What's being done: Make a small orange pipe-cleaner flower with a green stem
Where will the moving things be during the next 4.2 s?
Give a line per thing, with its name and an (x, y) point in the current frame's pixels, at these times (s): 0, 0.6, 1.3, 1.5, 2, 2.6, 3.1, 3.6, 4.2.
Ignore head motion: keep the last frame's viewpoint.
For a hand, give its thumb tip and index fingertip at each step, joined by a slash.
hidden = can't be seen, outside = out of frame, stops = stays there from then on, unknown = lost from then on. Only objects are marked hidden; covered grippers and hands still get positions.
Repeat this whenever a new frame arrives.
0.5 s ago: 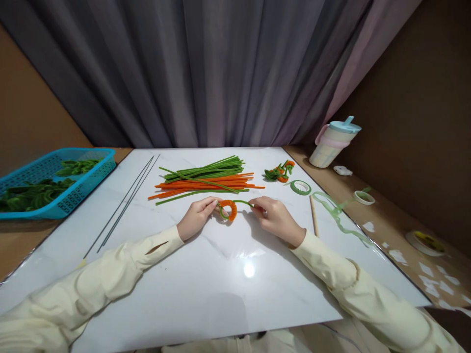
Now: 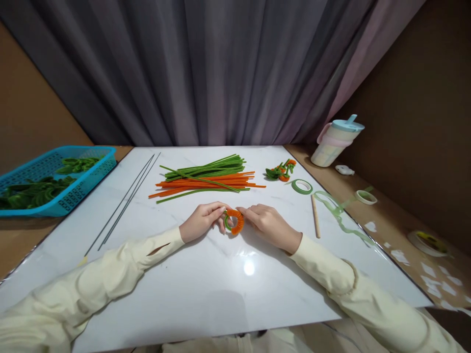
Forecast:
orange pipe-cleaner flower with green stem: (234, 222) (230, 223) (229, 210) (232, 220) (229, 226) (227, 222) stops
left hand: (229, 209)/(233, 212) (228, 207)/(232, 212) (222, 198)/(226, 202) (227, 201)/(232, 210) (234, 227)/(242, 227) (229, 219)/(236, 224) (226, 223)/(229, 226) (227, 222)/(230, 222) (229, 220)/(231, 222)
right hand: (246, 216)/(237, 211) (245, 222)/(237, 216) (250, 211)/(249, 221) (247, 213)/(250, 224) (244, 218)/(241, 224) (249, 214)/(251, 223) (244, 220)/(238, 221) (251, 225)/(245, 229) (238, 222)/(233, 219)

